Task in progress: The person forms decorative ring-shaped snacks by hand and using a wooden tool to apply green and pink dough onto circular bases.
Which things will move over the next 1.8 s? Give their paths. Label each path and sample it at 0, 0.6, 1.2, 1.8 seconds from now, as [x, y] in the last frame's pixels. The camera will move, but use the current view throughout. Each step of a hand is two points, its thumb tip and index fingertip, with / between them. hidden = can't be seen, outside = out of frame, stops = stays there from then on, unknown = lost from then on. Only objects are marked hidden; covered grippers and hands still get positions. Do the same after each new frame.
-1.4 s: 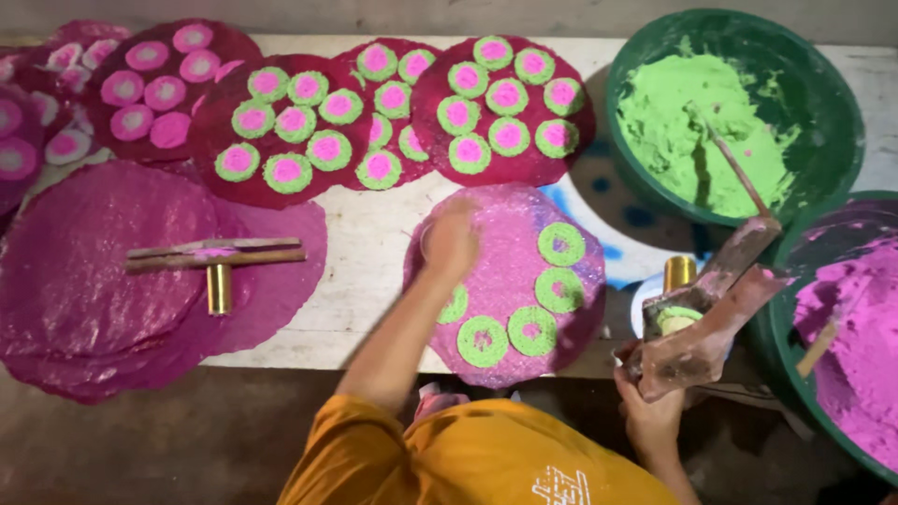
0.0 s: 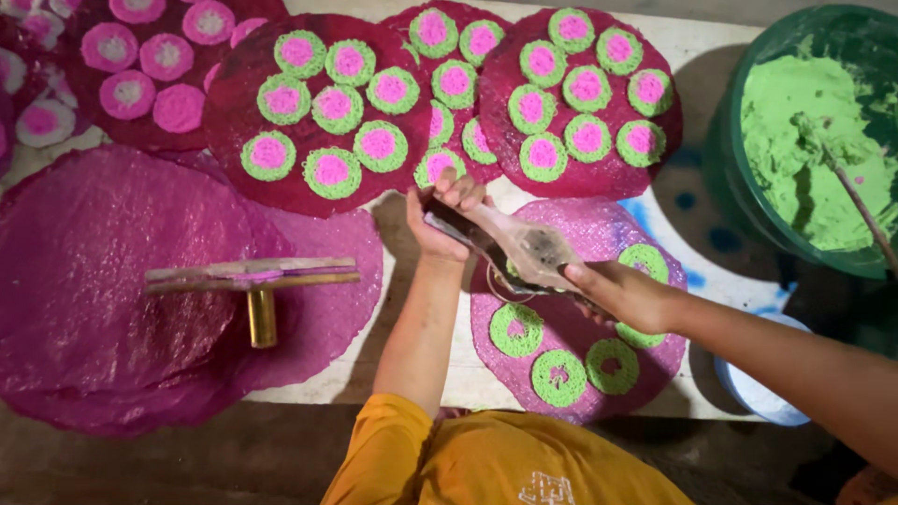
wooden dough press with brass nozzle and green dough: [528, 255] [528, 244] [631, 258] [773, 327]
thin white ring mold: [512, 278] [512, 278] [516, 277] [597, 303]
left hand: [411, 192]/[441, 197] [424, 169]/[451, 184] [521, 252]/[507, 231] [589, 331]/[586, 252]
right hand: [573, 267]/[587, 313] [566, 261]/[575, 289] [688, 287]/[659, 326] [833, 399]/[724, 356]

